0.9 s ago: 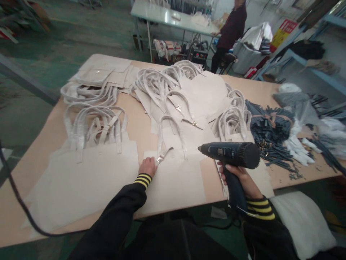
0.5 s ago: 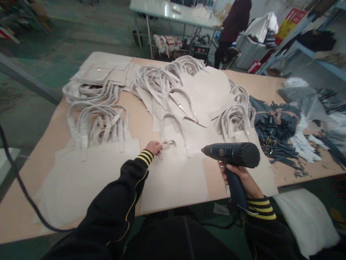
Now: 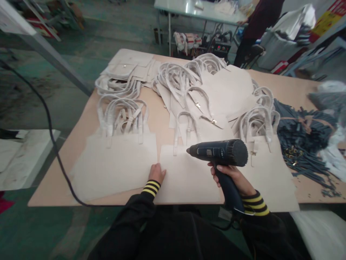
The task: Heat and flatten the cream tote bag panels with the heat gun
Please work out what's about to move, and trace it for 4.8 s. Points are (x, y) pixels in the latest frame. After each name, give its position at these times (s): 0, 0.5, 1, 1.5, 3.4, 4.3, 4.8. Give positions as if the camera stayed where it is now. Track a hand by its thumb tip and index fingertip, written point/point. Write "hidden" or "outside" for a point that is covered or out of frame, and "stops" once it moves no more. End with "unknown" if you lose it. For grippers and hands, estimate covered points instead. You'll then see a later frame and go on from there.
dark blue heat gun: (222, 157) (181, 142) (187, 211) (222, 234) (300, 189) (314, 173) (256, 150)
cream tote bag panel: (189, 177) (189, 177) (189, 177) (190, 178) (112, 166) stops
cream tote bag panel: (210, 129) (210, 129) (210, 129) (210, 129) (210, 129) (202, 153) (193, 168)
left hand: (165, 169)/(164, 165) (161, 180)/(160, 178) (146, 174)/(148, 173) (166, 169)/(163, 165) (165, 142)/(163, 143) (180, 161)/(178, 159) (169, 175)/(168, 171)
right hand: (216, 166)/(211, 164) (176, 152)/(174, 153) (183, 237)/(186, 243) (220, 259)/outside (294, 203)/(270, 190) (300, 182)/(280, 169) (247, 157)/(242, 156)

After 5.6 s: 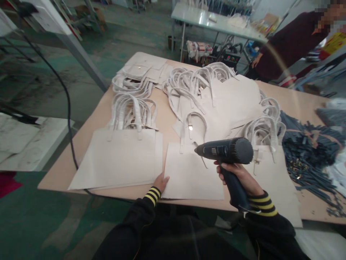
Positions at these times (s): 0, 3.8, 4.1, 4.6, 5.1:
dark blue heat gun: (227, 155) (316, 191) (283, 159) (256, 152) (258, 158)
cream tote bag panel: (194, 173) (124, 158) stops
cream tote bag panel: hidden (210, 156) (212, 161) (210, 169) (212, 171)
left hand: (170, 176)/(170, 173) (178, 176)/(181, 176) (183, 169)/(183, 163) (198, 184)/(200, 177) (191, 159)/(188, 158)
right hand: (222, 165)/(218, 164) (312, 201)/(286, 187) (278, 164)/(265, 160) (252, 159)/(246, 159) (254, 167)/(246, 165)

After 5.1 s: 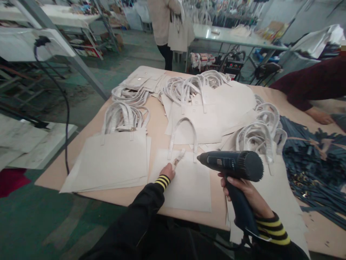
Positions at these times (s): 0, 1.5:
dark blue heat gun: (234, 168) (164, 193)
cream tote bag panel: (183, 181) (150, 180)
left hand: (177, 166)/(175, 165) (138, 177)/(140, 176)
right hand: (228, 178)/(221, 175) (156, 215)/(156, 207)

